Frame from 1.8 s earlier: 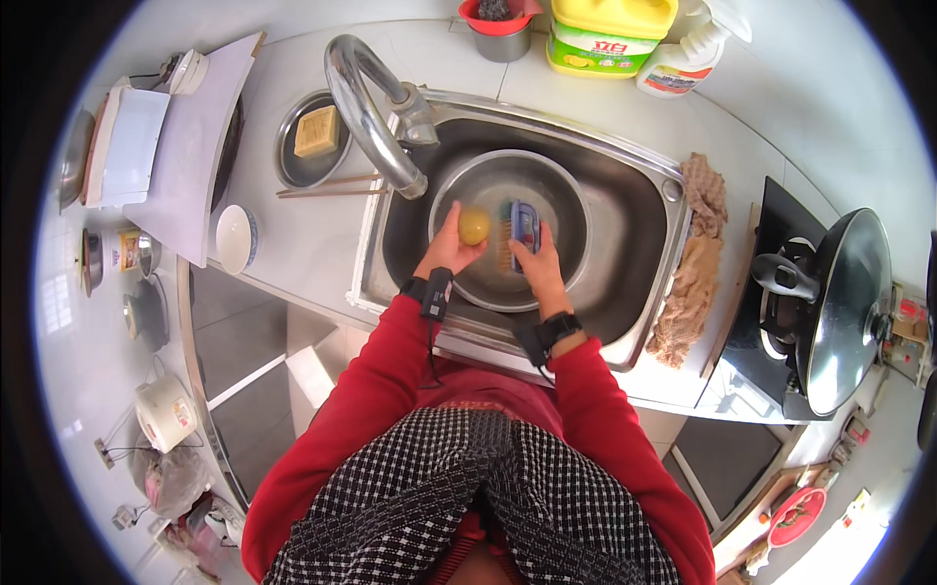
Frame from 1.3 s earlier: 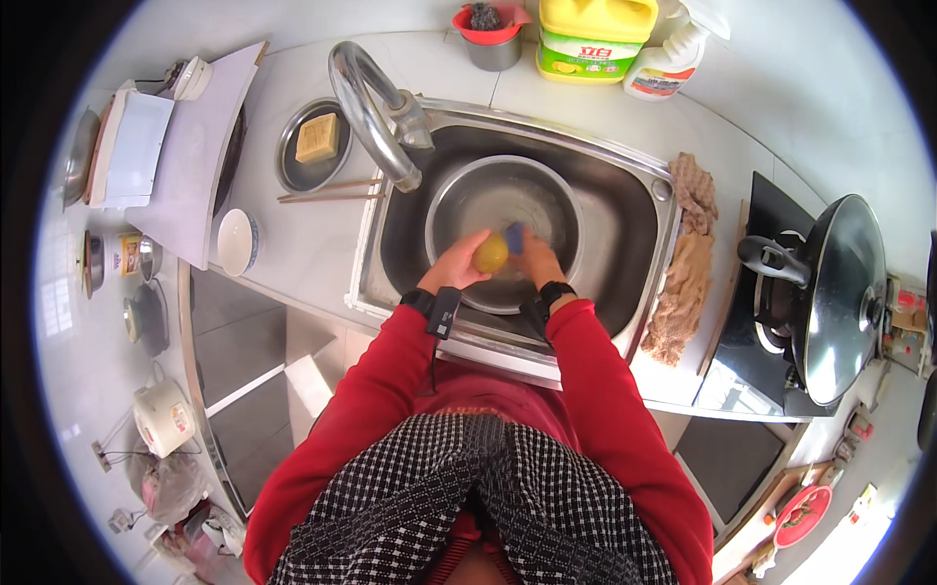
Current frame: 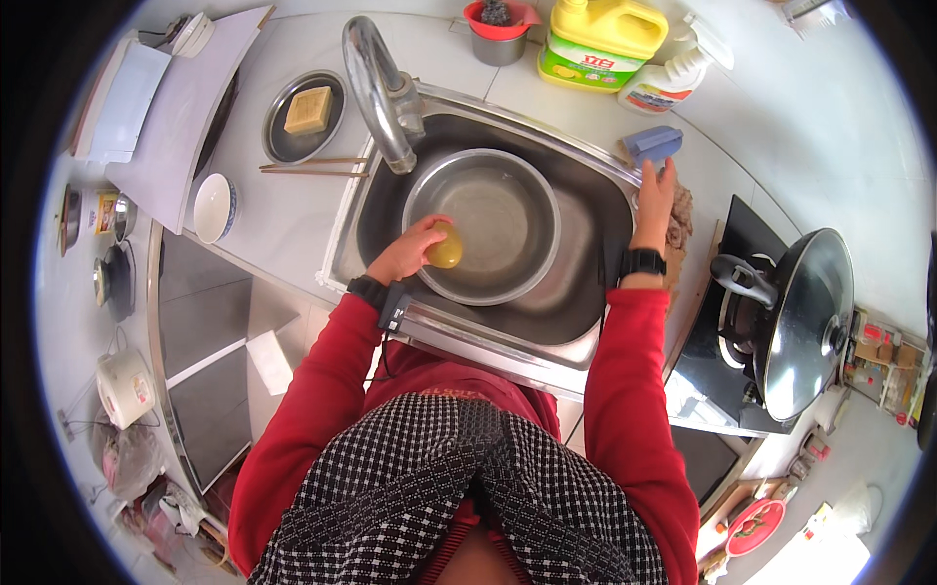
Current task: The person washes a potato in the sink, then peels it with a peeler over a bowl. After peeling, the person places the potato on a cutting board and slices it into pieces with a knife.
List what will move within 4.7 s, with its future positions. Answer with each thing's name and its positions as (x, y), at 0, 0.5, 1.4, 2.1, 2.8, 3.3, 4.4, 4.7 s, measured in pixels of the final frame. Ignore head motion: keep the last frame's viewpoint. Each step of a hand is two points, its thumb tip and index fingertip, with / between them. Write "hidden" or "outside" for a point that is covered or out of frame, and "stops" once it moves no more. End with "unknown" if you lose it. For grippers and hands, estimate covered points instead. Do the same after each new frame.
yellow potato: (444, 249) (405, 246) (456, 299) (380, 270) (435, 248) (446, 238) (453, 204) (446, 200)
steel basin: (482, 227) (482, 226) (536, 249) (528, 240) (514, 225) (500, 224) stops
left hand: (441, 234)/(452, 225) (408, 226)/(409, 223) (464, 280)/(488, 263) (379, 252)/(397, 239) (438, 230)/(450, 220) (443, 212)/(455, 209) (461, 209)/(461, 187) (436, 182)/(447, 172)
right hand: (647, 166)/(663, 159) (511, 280)/(529, 258) (593, 258)/(582, 253) (549, 256)/(547, 251) (506, 257)/(519, 255) (476, 237)/(465, 239) (467, 183)/(446, 186) (451, 185)/(441, 179)

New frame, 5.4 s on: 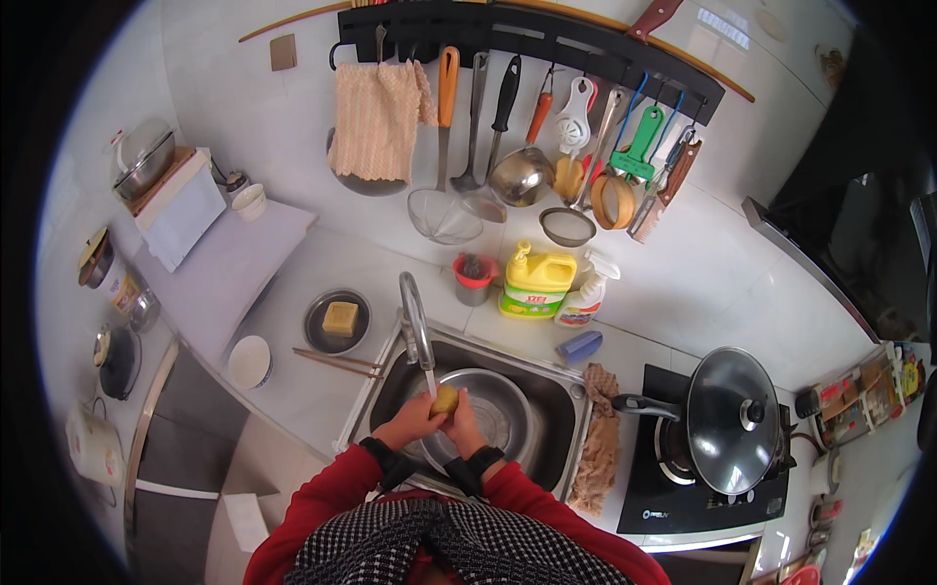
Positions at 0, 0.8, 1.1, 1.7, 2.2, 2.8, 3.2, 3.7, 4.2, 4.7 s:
yellow potato: (445, 399) (458, 403) (467, 391) (463, 421) (447, 424) (502, 212) (537, 180) (536, 173) (527, 183) (534, 167)
left hand: (440, 409)/(437, 385) (451, 400)/(452, 389) (473, 397)/(470, 372) (465, 440)/(470, 414) (451, 442)/(456, 417) (528, 209)/(520, 178) (564, 174)/(546, 138) (566, 161)/(543, 128) (554, 172)/(539, 137) (558, 162)/(543, 115)
right hand: (458, 386)/(435, 387) (478, 387)/(458, 392) (487, 382)/(473, 375) (480, 423)/(475, 411) (457, 424)/(455, 416) (549, 174)/(559, 163) (568, 149)/(595, 130) (576, 139)/(597, 120) (574, 118)/(574, 119) (567, 146)/(569, 146)

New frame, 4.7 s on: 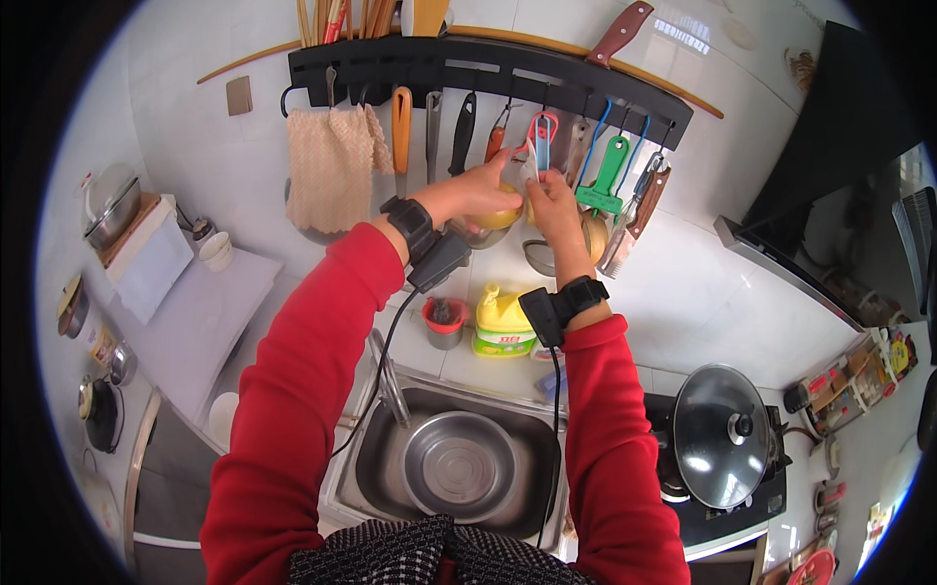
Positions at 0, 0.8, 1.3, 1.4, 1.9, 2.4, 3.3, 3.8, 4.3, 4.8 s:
yellow potato: (496, 209) (497, 199) (515, 196) (513, 194) (486, 216) (480, 225) (463, 259) (453, 276) (450, 291) (451, 306)
white egg separator: (531, 168) (551, 152) (557, 157) (558, 156) (531, 167) (530, 175) (525, 186) (518, 185) (519, 184) (525, 161)
red peeler: (542, 135) (537, 140) (547, 136) (544, 136) (511, 155) (500, 168) (465, 209) (456, 227) (455, 237) (457, 254)
sponge brush with blue handle: (540, 168) (553, 184) (551, 194) (549, 194) (524, 208) (523, 221) (465, 351) stops
left hand: (520, 203)/(503, 151) (525, 194)/(507, 144) (541, 183)/(537, 160) (537, 182)/(533, 159) (509, 197)/(511, 176) (499, 203)/(498, 194) (478, 243)/(478, 238) (472, 261)/(474, 252) (469, 280)/(474, 273) (469, 298)/(476, 288)
right hand: (529, 183)/(531, 182) (545, 170)/(548, 171) (552, 172)/(548, 169) (550, 171)/(545, 168) (528, 183)/(523, 185) (532, 184)/(521, 185) (533, 190)/(526, 185) (531, 191)/(522, 185) (535, 191)/(528, 184) (540, 161)/(532, 160)

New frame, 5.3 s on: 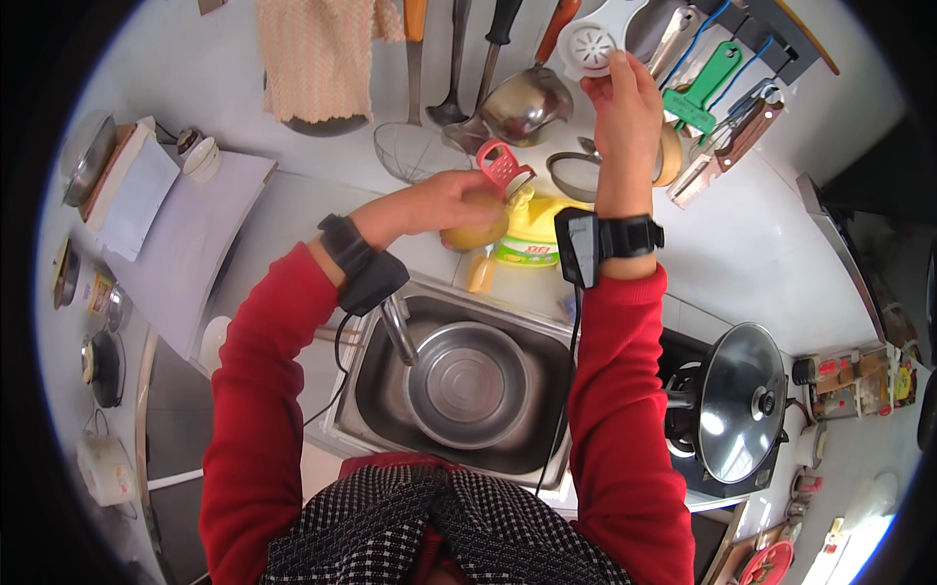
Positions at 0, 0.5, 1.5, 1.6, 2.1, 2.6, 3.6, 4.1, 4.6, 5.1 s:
yellow potato: (474, 221) (460, 219) (461, 240) (466, 240) (502, 251) (479, 246) (420, 432) (425, 436) (440, 413) (605, 527)
red peeler: (499, 165) (484, 170) (473, 185) (477, 181) (512, 180) (487, 174) (509, 394) (517, 440) (496, 465) (635, 548)
sponge brush with blue handle: (483, 266) (480, 272) (483, 282) (515, 271) (603, 100) (603, 88) stops
left hand: (497, 216)/(506, 201) (481, 214)/(486, 202) (471, 234)/(479, 222) (477, 231)/(486, 216) (519, 240)/(527, 224) (495, 233)/(502, 212) (421, 401)/(429, 398) (439, 423)/(445, 413) (448, 388)/(454, 379) (617, 503)/(617, 491)
right hand: (615, 59)/(604, 51) (476, 249)/(489, 241) (473, 289)/(472, 286) (509, 276)/(507, 269) (601, 100)/(591, 105) (604, 132)/(616, 118) (499, 406)/(487, 391) (496, 443)/(487, 437) (485, 474)/(490, 461) (628, 552)/(616, 542)

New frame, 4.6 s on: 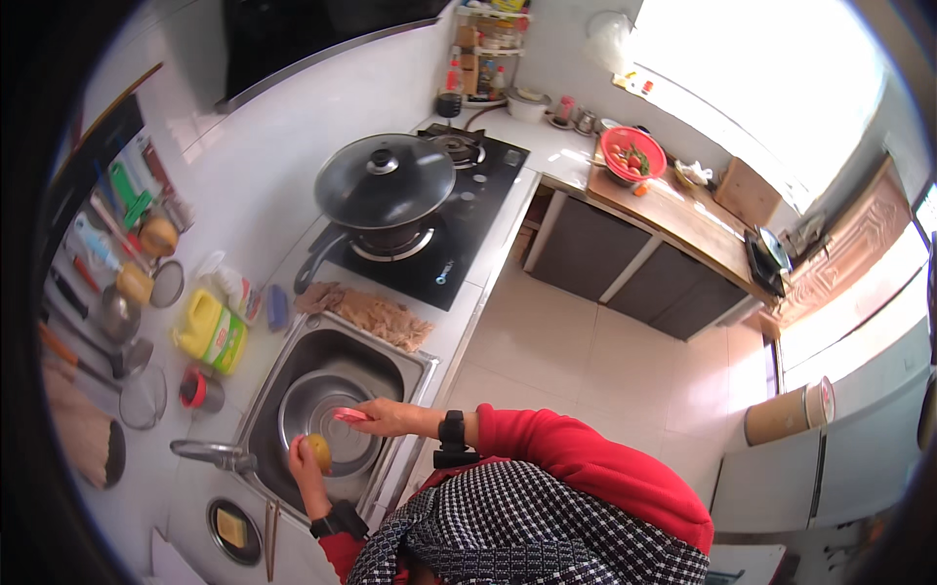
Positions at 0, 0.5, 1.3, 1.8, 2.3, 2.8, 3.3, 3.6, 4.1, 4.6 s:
yellow potato: (315, 452) (443, 325) (644, 221) (688, 218) (663, 193) (657, 186) stops
red peeler: (351, 415) (501, 294) (665, 245) (695, 230) (701, 220) (713, 218) (714, 228) (715, 234) (717, 241) (741, 209)
left hand: (301, 440)/(301, 434) (421, 312)/(420, 310) (641, 226)/(635, 222) (687, 222)/(676, 218) (662, 203)/(655, 189) (650, 198)/(649, 186) (663, 226)/(661, 225) (692, 176)/(690, 177) (711, 182)/(709, 181) (717, 176)/(708, 172)
right hand: (353, 426)/(353, 421) (498, 302)/(488, 314) (660, 244)/(654, 244) (692, 230)/(686, 230) (699, 221)/(695, 224) (710, 219)/(706, 221) (712, 229)/(708, 230) (712, 234)/(709, 235) (715, 240)/(711, 241) (738, 206)/(735, 205)

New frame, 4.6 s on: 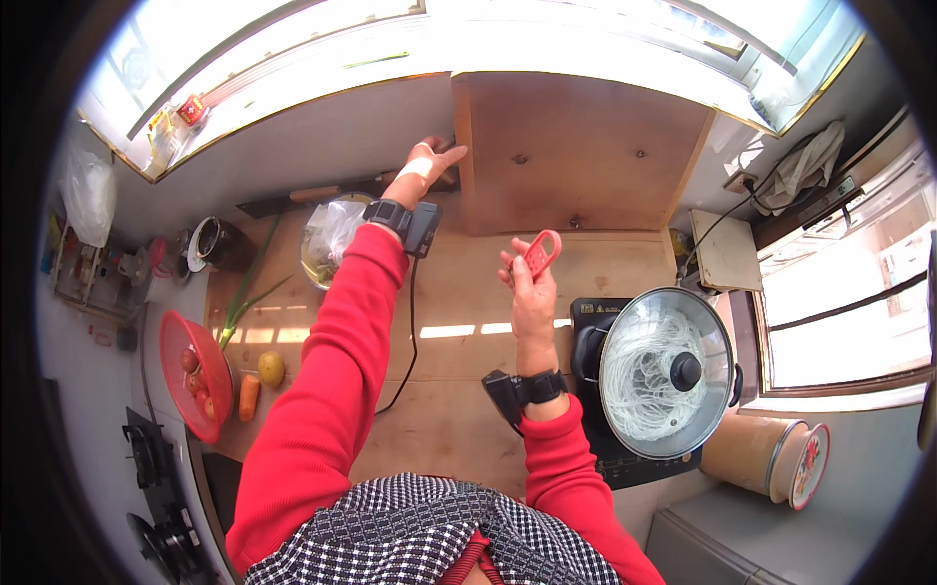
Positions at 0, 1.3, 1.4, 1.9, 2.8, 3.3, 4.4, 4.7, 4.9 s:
yellow potato: (271, 369) (271, 369) (271, 369) (271, 369) (381, 396) (384, 298) (397, 485) (307, 441) (305, 434)
red peeler: (539, 254) (530, 350) (535, 382) (538, 422) (407, 368) (407, 257) (431, 444) (313, 423) (345, 405)
wooden cutting board: (577, 154) (371, 426) (378, 425) (393, 429) (379, 408) stops
bowl with scraps and plastic bag: (340, 241) (340, 241) (340, 241) (340, 241) (340, 241) (345, 241) (336, 410) stops
left hand: (462, 148)/(443, 141) (270, 464)/(273, 454) (277, 447)/(276, 438) (300, 416)/(294, 411) (388, 401)/(378, 364) (329, 265)/(339, 258) (281, 430)/(281, 411) (282, 434)/(313, 421) (278, 422)/(309, 417)
right hand: (518, 260)/(520, 241) (516, 354)/(516, 345) (523, 391)/(524, 386) (528, 433)/(531, 428) (389, 380)/(391, 372) (388, 275)/(394, 264) (413, 466)/(402, 442) (302, 437)/(299, 412) (322, 410)/(324, 391)

